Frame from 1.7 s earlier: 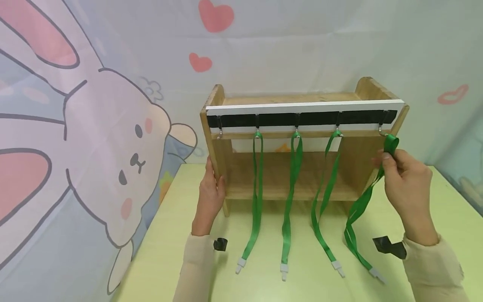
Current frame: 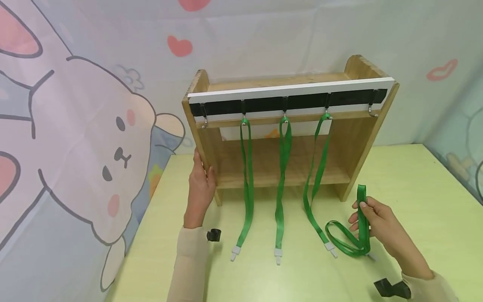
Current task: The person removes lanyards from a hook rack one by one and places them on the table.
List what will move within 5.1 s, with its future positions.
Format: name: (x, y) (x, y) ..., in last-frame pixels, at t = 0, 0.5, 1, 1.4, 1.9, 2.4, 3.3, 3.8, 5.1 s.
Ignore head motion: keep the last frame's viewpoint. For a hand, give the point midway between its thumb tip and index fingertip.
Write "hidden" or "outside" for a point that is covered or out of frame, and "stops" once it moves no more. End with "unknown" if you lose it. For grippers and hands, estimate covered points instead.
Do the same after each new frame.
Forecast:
green lanyard: (361, 239) (351, 243) (347, 241) (347, 244) (339, 245) stops
right hand: (347, 202) (338, 223) (339, 230) (342, 224) (350, 209) (345, 180) (320, 148) (303, 149) (309, 158)

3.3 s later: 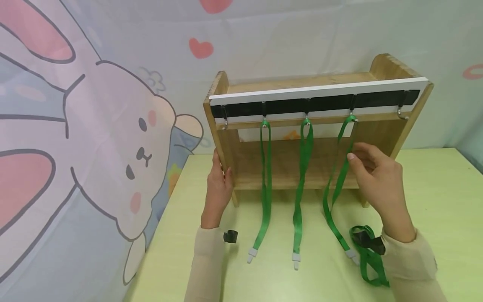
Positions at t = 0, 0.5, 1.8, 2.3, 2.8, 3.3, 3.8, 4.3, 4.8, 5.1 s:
green lanyard: (333, 193) (331, 189) (339, 196) (341, 204) (336, 217) (325, 230) (323, 233) stops
right hand: (343, 151) (324, 151) (331, 161) (329, 177) (326, 196) (318, 215) (317, 224) (322, 228) (327, 225) (326, 213)

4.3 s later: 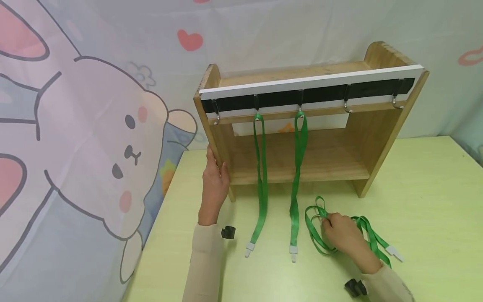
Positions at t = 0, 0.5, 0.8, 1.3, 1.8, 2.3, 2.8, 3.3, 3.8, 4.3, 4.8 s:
green lanyard: (296, 185) (296, 185) (296, 185) (296, 185) (296, 185) (295, 187) (287, 186) (290, 186) (290, 189) (288, 205) (285, 223)
right hand: (318, 221) (323, 218) (322, 206) (313, 177) (299, 154) (294, 154) (287, 152) (289, 150) (286, 152) (278, 177) (275, 202)

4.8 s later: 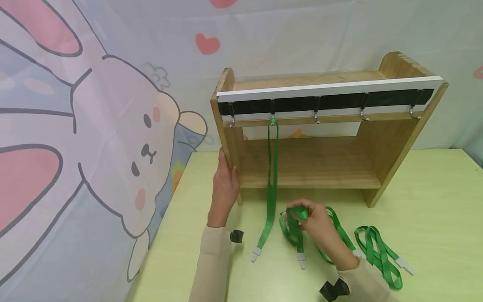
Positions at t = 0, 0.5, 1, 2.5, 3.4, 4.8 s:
green lanyard: (295, 228) (292, 233) (291, 234) (290, 239) stops
right hand: (285, 206) (288, 220) (290, 230) (294, 194) (271, 156) (265, 160)

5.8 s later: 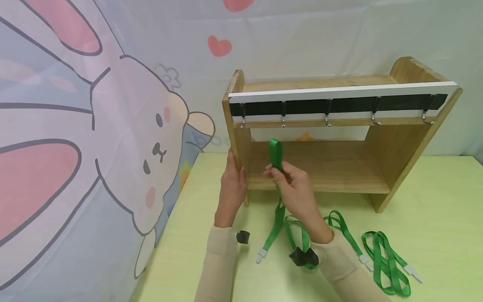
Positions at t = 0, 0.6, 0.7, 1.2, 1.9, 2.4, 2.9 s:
green lanyard: (279, 197) (270, 203) (271, 205) (266, 220) (268, 231) (266, 236) (270, 237)
right hand: (266, 169) (259, 189) (259, 194) (255, 215) (257, 231) (264, 234) (275, 232)

